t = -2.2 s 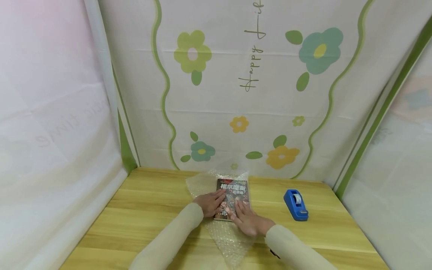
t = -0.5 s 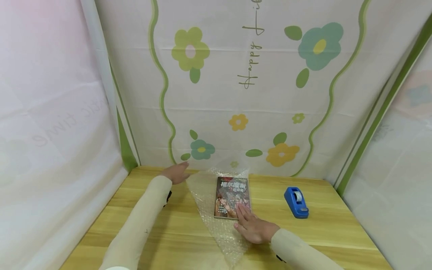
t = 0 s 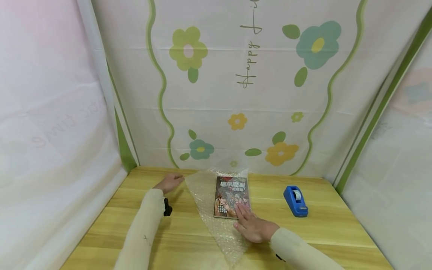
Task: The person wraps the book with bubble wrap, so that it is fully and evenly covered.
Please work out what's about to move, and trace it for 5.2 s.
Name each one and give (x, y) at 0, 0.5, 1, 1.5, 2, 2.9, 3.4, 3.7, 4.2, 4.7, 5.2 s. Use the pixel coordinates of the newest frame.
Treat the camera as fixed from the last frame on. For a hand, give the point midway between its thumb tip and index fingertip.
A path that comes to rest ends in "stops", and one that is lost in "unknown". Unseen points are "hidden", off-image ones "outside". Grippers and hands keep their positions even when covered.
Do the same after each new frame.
clear bubble wrap sheet: hidden (223, 207) (223, 207) (225, 207) (228, 207) (230, 207) stops
left hand: (182, 178) (189, 183) (194, 182) (198, 178) (209, 175) (225, 183) (230, 185) (229, 188) (230, 196) stops

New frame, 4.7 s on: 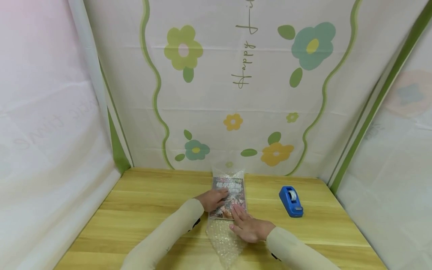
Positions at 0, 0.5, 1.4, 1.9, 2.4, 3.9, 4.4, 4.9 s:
left hand: (227, 199) (228, 200) (228, 202) (228, 200) (226, 201) (232, 254) (234, 256) (234, 240)
right hand: (231, 220) (231, 219) (237, 195) stops

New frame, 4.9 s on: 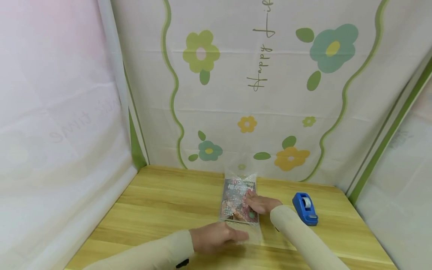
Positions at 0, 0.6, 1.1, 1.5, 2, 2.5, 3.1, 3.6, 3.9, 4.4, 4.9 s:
left hand: (244, 243) (240, 210) (241, 195) (241, 192) (240, 194) (240, 195) (241, 196) (235, 201) (235, 219) stops

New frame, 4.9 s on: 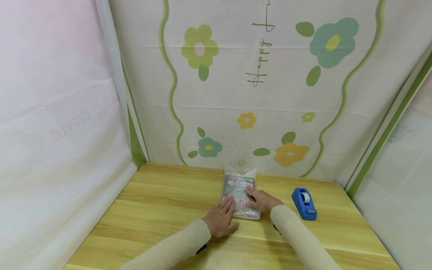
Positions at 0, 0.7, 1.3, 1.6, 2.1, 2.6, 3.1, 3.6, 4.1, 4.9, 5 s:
right hand: (246, 198) (246, 198) (245, 197) (246, 199) (247, 182) (256, 172) (258, 175) (256, 174) (254, 166) (239, 165) (240, 166)

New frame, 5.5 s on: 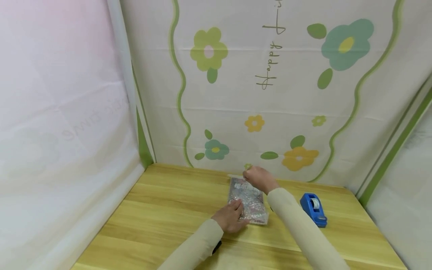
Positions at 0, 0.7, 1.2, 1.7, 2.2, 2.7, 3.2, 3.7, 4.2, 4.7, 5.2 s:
right hand: (247, 180) (247, 193) (248, 198) (249, 201) (248, 202) (248, 203) (247, 210) (241, 214) (241, 216) (242, 215) (245, 215)

